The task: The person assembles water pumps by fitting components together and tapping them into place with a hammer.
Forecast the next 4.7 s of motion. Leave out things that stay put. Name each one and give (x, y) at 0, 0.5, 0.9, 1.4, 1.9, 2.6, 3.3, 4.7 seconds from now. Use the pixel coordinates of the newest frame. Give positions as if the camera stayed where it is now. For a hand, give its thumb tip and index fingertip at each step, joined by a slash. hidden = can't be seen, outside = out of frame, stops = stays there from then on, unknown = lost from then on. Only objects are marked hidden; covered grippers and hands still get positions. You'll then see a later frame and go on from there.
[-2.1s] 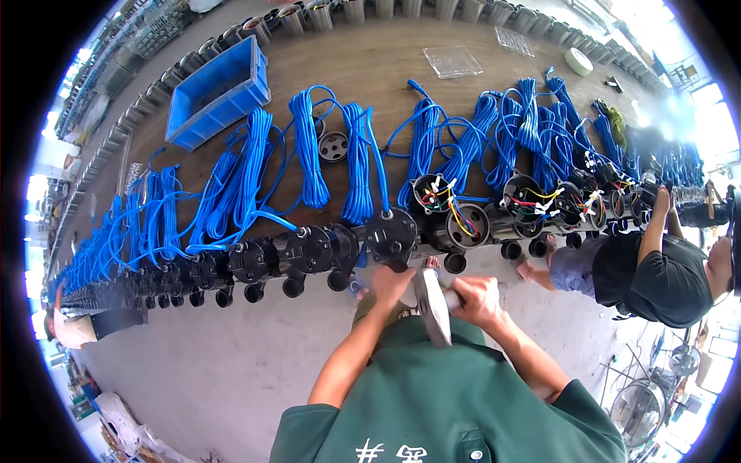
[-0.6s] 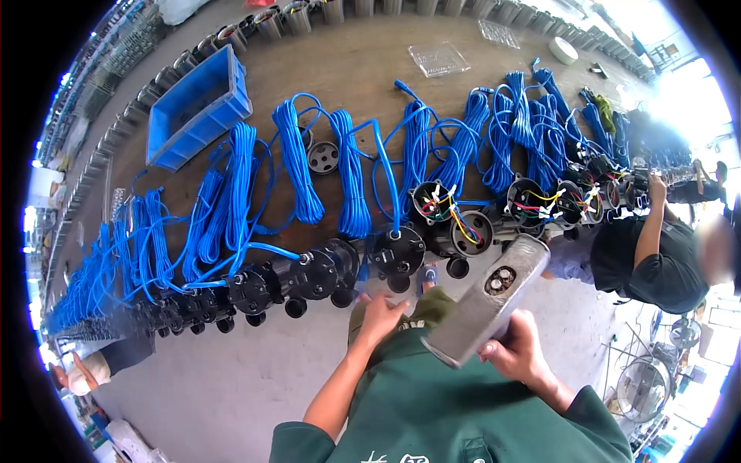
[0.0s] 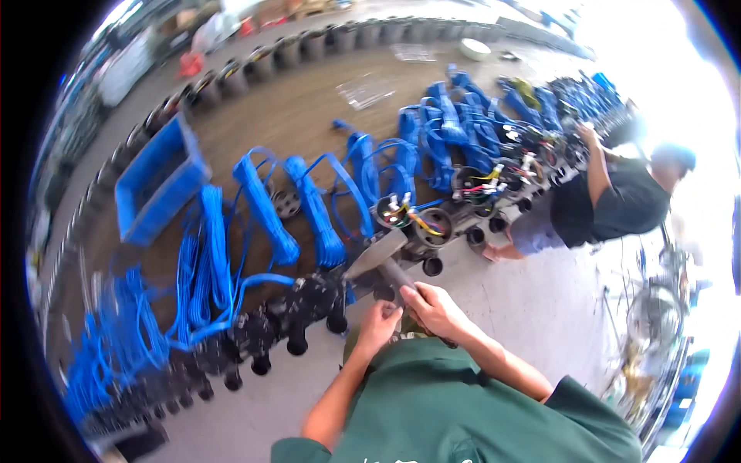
steel hammer: (380, 257) (555, 208) (537, 158) (540, 158) (554, 151) stops
black pump cap with blue cable: (393, 212) (393, 212) (393, 212) (393, 212) (393, 212) (373, 223) (434, 180) (438, 205)
black pump cap with blue cable: (469, 185) (469, 185) (469, 185) (469, 185) (462, 187) (471, 167) hidden hidden
left hand: (400, 312)/(393, 312) (490, 254)/(481, 242) (503, 198)/(495, 153) (484, 171)/(486, 137) (451, 192)/(437, 172) (369, 220)/(363, 226) (418, 196)/(398, 180) (436, 223)/(400, 207)
right hand: (404, 291)/(411, 305) (551, 230)/(544, 246) (541, 180)/(539, 191) (543, 179)/(548, 181) (501, 177)/(503, 151) (451, 155)/(450, 151) (412, 153)/(401, 177) (427, 172)/(419, 183)

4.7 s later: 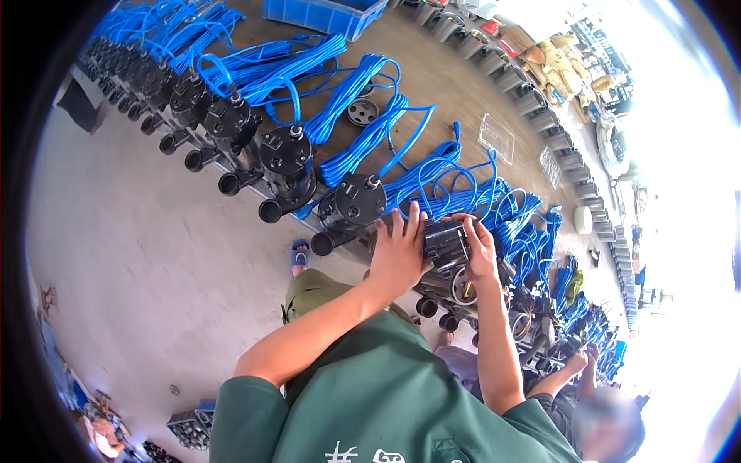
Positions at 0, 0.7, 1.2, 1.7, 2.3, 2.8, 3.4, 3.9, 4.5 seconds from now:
steel hammer: (549, 336) (549, 336) (549, 336) (549, 336) (551, 353) (438, 306) (473, 304) (503, 318) (466, 288)
black pump cap with blue cable: (445, 244) (434, 248) (421, 248) (403, 242) (412, 245) (418, 250) (413, 251) (426, 252) (431, 252)
left hand: (423, 259)/(420, 212) (413, 261)/(412, 237) (396, 247)/(394, 223) (404, 239)/(407, 221) (414, 248)/(417, 225) (417, 250)/(421, 226) (414, 251)/(418, 227) (427, 282)/(429, 223) (423, 280)/(429, 227)
right hand: (467, 219)/(452, 218) (461, 225)/(450, 224) (431, 232)/(431, 222) (547, 297)/(548, 298) (533, 351)/(520, 360) (431, 327)/(429, 338) (466, 315)/(470, 310) (470, 317)/(477, 303) (456, 305)/(458, 315)

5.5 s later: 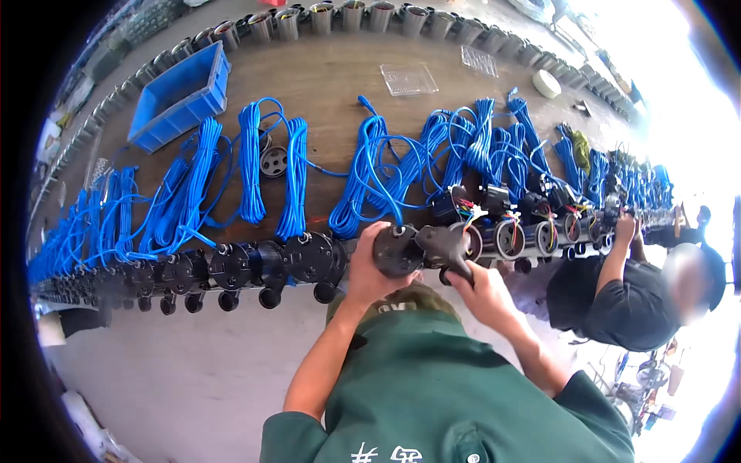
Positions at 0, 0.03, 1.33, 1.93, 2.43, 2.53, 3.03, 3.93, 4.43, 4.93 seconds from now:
steel hammer: (445, 247) (448, 242) (478, 271) (453, 318) (440, 322) (437, 327) (428, 331) (424, 325) (438, 316) (427, 331)
left hand: (413, 271)/(388, 226) (413, 271)/(388, 225) (394, 298)/(387, 294) (396, 292)/(385, 289) (391, 308)/(383, 303) (394, 300)/(386, 296) (390, 293)/(385, 283) (393, 291)/(382, 277) (389, 309)/(376, 293) (395, 298)/(382, 282)
right hand: (456, 275)/(462, 276) (455, 273)/(460, 278) (467, 300)/(470, 320) (442, 323)/(452, 321) (445, 333)/(451, 326) (446, 334)/(449, 325) (440, 320)/(444, 311) (440, 325)/(444, 316) (449, 320)/(453, 314) (440, 329)/(444, 321)

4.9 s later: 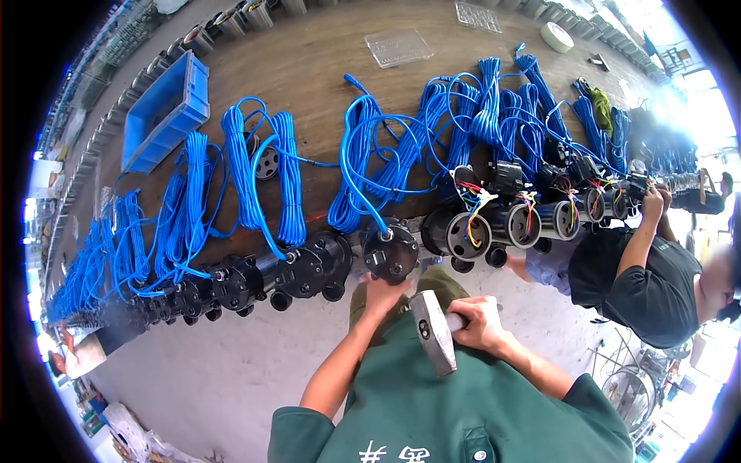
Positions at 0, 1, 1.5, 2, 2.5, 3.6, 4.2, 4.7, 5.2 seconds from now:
steel hammer: (434, 332) (459, 340) (456, 322) (466, 281) (471, 259) (568, 222) (570, 212) stops
black pump cap with blue cable: (460, 185) (460, 185) (460, 185) (460, 185) (460, 185) (474, 182) (464, 185) (483, 193) (475, 204)
left hand: (410, 284)/(396, 267) (412, 283)/(395, 276) (413, 282)/(400, 270) (408, 280)/(396, 264) (405, 281)/(393, 264) (470, 188)/(446, 180) (468, 179)/(470, 160) (492, 216)/(489, 217) (471, 230)/(452, 206)
right hand: (451, 325)/(455, 317) (469, 331)/(476, 323) (461, 322)/(468, 316) (463, 303)/(471, 303) (457, 287)/(460, 295) (567, 247)/(579, 237) (521, 167)/(495, 173) (497, 158)/(475, 174) (481, 173)/(470, 183)

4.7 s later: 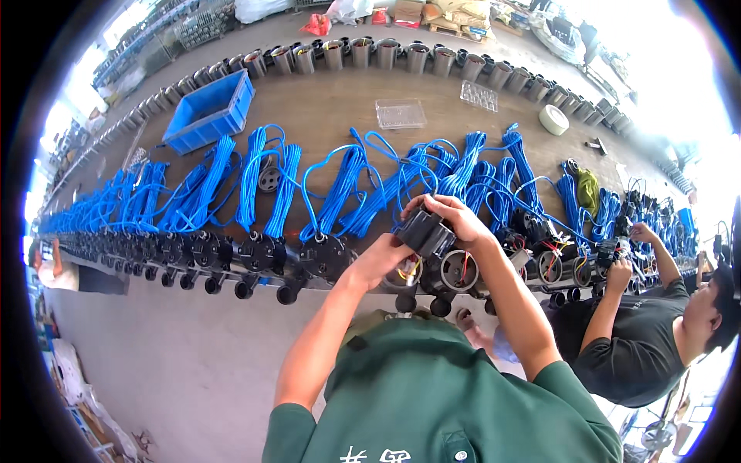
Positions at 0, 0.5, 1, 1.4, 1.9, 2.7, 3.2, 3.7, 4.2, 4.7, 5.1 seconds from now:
steel hammer: (518, 263) (518, 263) (518, 263) (518, 263) (518, 263) (505, 276) (512, 291) (488, 276) (464, 271) (499, 266) (488, 253)
black pump cap with blue cable: (424, 233) (425, 249) (422, 250) (416, 261) (406, 265) (398, 272) (397, 275) (401, 272) stops
left hand: (422, 248)/(424, 253) (414, 269)/(400, 244) (410, 278)/(392, 255) (403, 297)/(384, 276) (416, 286)/(394, 261) (403, 270)/(394, 248) (402, 273)/(395, 249) (408, 273)/(398, 247) (419, 290)/(398, 246) stops
right hand: (429, 195)/(411, 209) (425, 215)/(418, 226) (424, 220)/(415, 226) (408, 236)/(406, 235) (398, 244)/(396, 237) (498, 258)/(501, 245) (512, 305)/(516, 303) (471, 306)/(472, 314) (444, 299)/(452, 287) (458, 292)/(465, 290) (457, 292)/(468, 283)

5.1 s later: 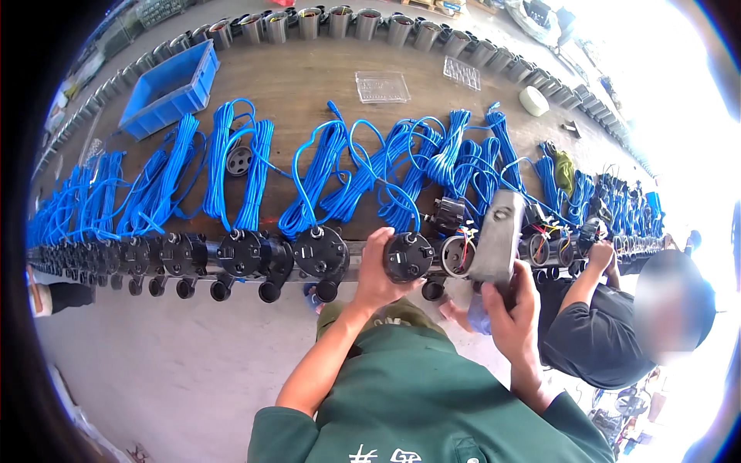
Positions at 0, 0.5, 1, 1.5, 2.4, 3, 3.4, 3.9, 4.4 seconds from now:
steel hammer: (499, 243) (498, 259) (448, 259) (447, 264) (450, 321) (422, 318) (433, 339) (434, 334) (447, 334)
black pump cap with blue cable: (408, 257) (411, 261) (412, 260) (406, 258) (389, 267) stops
left hand: (422, 280)/(395, 232) (424, 280)/(397, 233) (422, 280)/(396, 233) (422, 275)/(395, 230) (401, 295)/(390, 275) (403, 295)/(392, 279) (397, 306)/(390, 301) (404, 288)/(395, 276) (400, 301)/(390, 296)
right hand: (479, 287)/(488, 277) (487, 304)/(481, 306) (452, 302)/(461, 308) (453, 310)/(464, 319) (450, 331)/(456, 328) (437, 324)/(441, 316) (445, 335)/(449, 329) (435, 319)/(446, 313) (445, 332)/(457, 332)

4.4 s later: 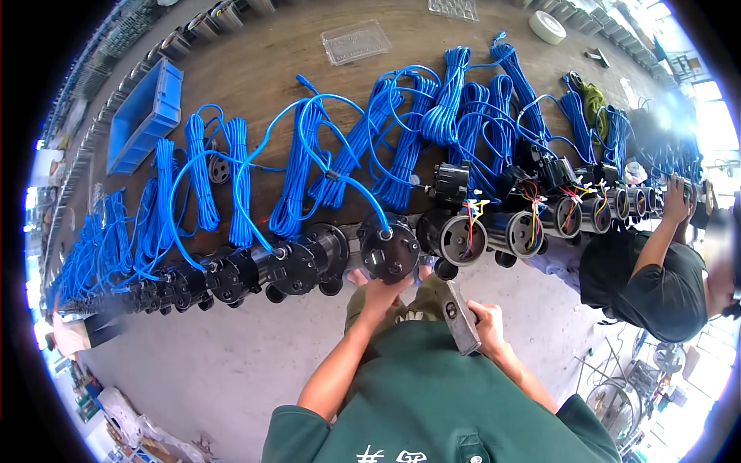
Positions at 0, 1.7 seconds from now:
steel hammer: (460, 317) (463, 266)
left hand: (410, 280)/(400, 275) (408, 272)/(396, 256)
right hand: (455, 318)/(469, 317) (454, 301)/(459, 303)

